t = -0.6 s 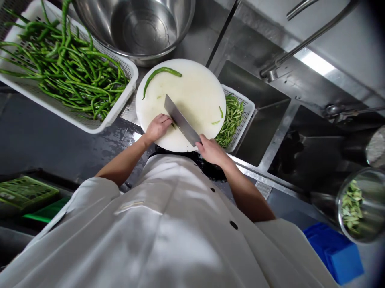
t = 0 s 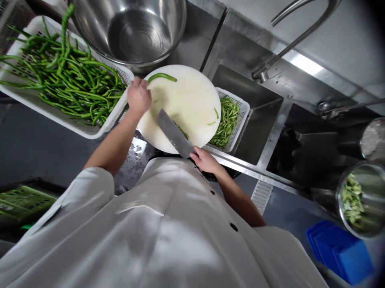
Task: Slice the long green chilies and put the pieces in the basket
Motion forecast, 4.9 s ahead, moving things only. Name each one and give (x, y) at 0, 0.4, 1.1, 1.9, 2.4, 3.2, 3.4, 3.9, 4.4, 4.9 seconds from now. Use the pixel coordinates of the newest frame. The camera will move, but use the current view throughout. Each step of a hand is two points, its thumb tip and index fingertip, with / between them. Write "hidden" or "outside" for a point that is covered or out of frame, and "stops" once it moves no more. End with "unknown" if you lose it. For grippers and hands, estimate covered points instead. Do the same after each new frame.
steel cleaver: (175, 134) (230, 120) (190, 128) (191, 141) (189, 138) (185, 137) (185, 138) (184, 137) (184, 135) (172, 125)
long green chili: (156, 76) (160, 94) (165, 122) (174, 129) (175, 130) (168, 132) (167, 133) (168, 133) (167, 125) (176, 116)
right hand: (190, 153)/(191, 154) (227, 139)/(228, 141) (202, 147)/(202, 146) (201, 163)/(202, 161) (201, 157)/(201, 156) (200, 157)/(200, 155) (200, 158)/(200, 155) (198, 158)/(198, 155) (198, 159)/(199, 156) (186, 149)/(187, 145)

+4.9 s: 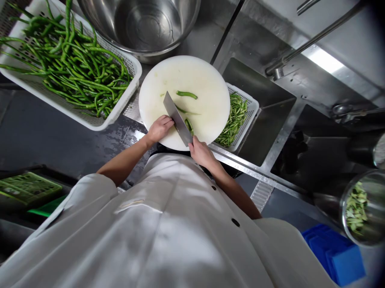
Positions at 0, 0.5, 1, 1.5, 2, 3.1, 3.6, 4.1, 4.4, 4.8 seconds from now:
steel cleaver: (178, 120) (220, 125) (212, 135) (197, 137) (193, 135) (204, 126) (196, 133) (182, 122) (190, 130) (181, 116)
long green chili: (182, 110) (190, 103) (173, 120) (178, 125) (177, 126) hidden hidden hidden hidden hidden
cut green chili half: (187, 94) (187, 94) (187, 94) (187, 94) (187, 94) (183, 96) (179, 125) stops
left hand: (172, 125)/(175, 127) (180, 106)/(185, 104) (168, 115)/(172, 116) (172, 121)/(177, 121) (172, 121)/(175, 123) (181, 94)/(180, 96) (174, 124)/(179, 123) (174, 124)/(179, 125) (172, 124)/(177, 125) (171, 122)/(174, 124)
right hand: (192, 146)/(192, 142) (225, 156)/(223, 154) (218, 159)/(215, 158) (209, 159)/(209, 156) (209, 155)/(207, 154) (211, 149)/(208, 150) (208, 157)/(208, 154) (196, 147)/(197, 144) (205, 150)/(205, 150) (193, 141)/(193, 138)

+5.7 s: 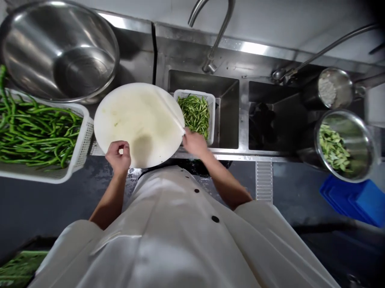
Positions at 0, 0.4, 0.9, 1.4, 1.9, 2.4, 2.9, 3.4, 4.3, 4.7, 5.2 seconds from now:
steel cleaver: (170, 114) (138, 130) (138, 130) (138, 130) (138, 130) (138, 130) (136, 138) (139, 144) (160, 142) (161, 150) (143, 144)
white basket of sliced chilies: (195, 117) (195, 117) (194, 116) (227, 116) (239, 129) (251, 142) (253, 149) stops
long green chili: hidden hidden hidden hidden hidden hidden hidden hidden (97, 150) (124, 143) (118, 141)
left hand: (127, 144)/(128, 144) (140, 152)/(138, 153) (157, 161)/(154, 162) (168, 152)/(165, 152) (195, 135)/(192, 136) (181, 146)/(178, 146) (109, 164)/(113, 160) (55, 146)/(62, 142) (131, 144)/(139, 142) (141, 143)/(146, 142) (142, 144)/(147, 142)
right hand: (183, 137)/(183, 132) (202, 124)/(202, 123) (208, 125)/(209, 127) (254, 134)/(252, 134) unknown

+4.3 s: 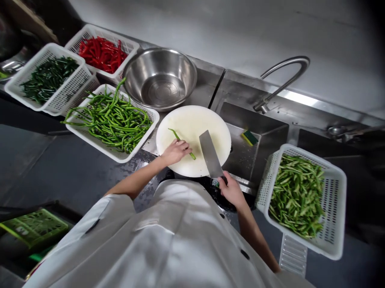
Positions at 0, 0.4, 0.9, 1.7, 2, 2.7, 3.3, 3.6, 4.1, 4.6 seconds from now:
steel cleaver: (211, 155) (211, 162) (199, 151) (193, 146) (196, 147) (189, 137) (188, 145) (186, 153) (184, 144) (208, 139)
long green chili: (183, 145) (186, 145) (184, 142) (184, 141) (185, 141) (181, 135) (182, 143) (207, 147) stops
left hand: (183, 149)/(189, 149) (186, 150)/(190, 151) (188, 151)/(191, 152) (182, 140)/(185, 140) (181, 138)/(184, 140) (178, 131)/(181, 132) (181, 144)/(183, 147) (149, 129)/(151, 130) (127, 133)/(129, 130) (158, 139)/(163, 138)
right hand: (218, 178)/(217, 174) (221, 184)/(221, 181) (213, 176)/(214, 174) (202, 167)/(204, 166) (204, 167)/(205, 166) (197, 158)/(199, 156) (201, 167)/(201, 166) (201, 171)/(202, 173) (194, 163)/(194, 163) (214, 160)/(213, 160)

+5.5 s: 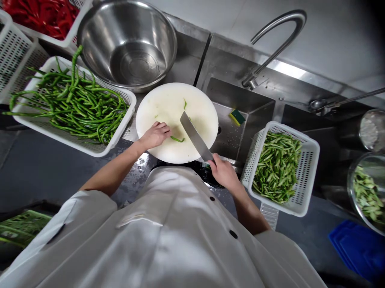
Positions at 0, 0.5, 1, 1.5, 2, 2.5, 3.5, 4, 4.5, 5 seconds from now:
steel cleaver: (197, 138) (190, 144) (185, 139) (184, 140) (171, 136) (177, 143) (171, 136) (188, 133) (186, 141) (189, 142)
long green chili: (171, 137) (174, 139) (173, 139) (164, 137) (164, 139) (166, 141) (156, 138) hidden hidden hidden
long green chili: hidden hidden hidden hidden hidden hidden hidden hidden (65, 106) (166, 135)
left hand: (167, 134)/(171, 137) (169, 137)/(172, 138) (167, 138)/(171, 138) (166, 140)/(169, 141) (162, 139)/(167, 139) (158, 137)/(163, 137) (148, 136)/(154, 137) (89, 125)/(93, 125) (73, 106)/(72, 108) (162, 135)/(167, 129)
right hand: (209, 161)/(211, 158) (204, 167)/(205, 162) (198, 162)/(199, 159) (196, 163)/(197, 160) (186, 158)/(187, 153) (194, 163)/(196, 161) (184, 155)/(185, 153) (198, 151)/(202, 152) (198, 160)/(199, 159) (202, 163)/(203, 159)

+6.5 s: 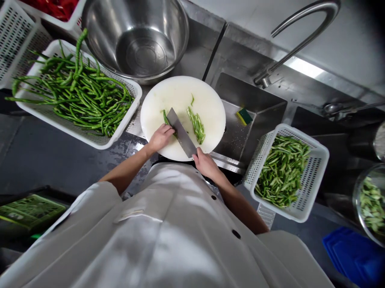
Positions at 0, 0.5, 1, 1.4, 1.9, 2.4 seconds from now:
steel cleaver: (182, 134) (191, 140) (180, 128) (182, 130) (176, 130) (182, 134)
left hand: (168, 131)/(173, 132) (170, 129)/(175, 131) (170, 129)/(174, 131) (165, 122)/(170, 124) (163, 127)/(169, 129) (162, 129)/(167, 130)
right hand: (195, 155)/(196, 152) (204, 164)/(207, 161) (191, 153)/(193, 151) (193, 151)/(195, 148) (189, 154)/(191, 150) (197, 156)/(199, 152)

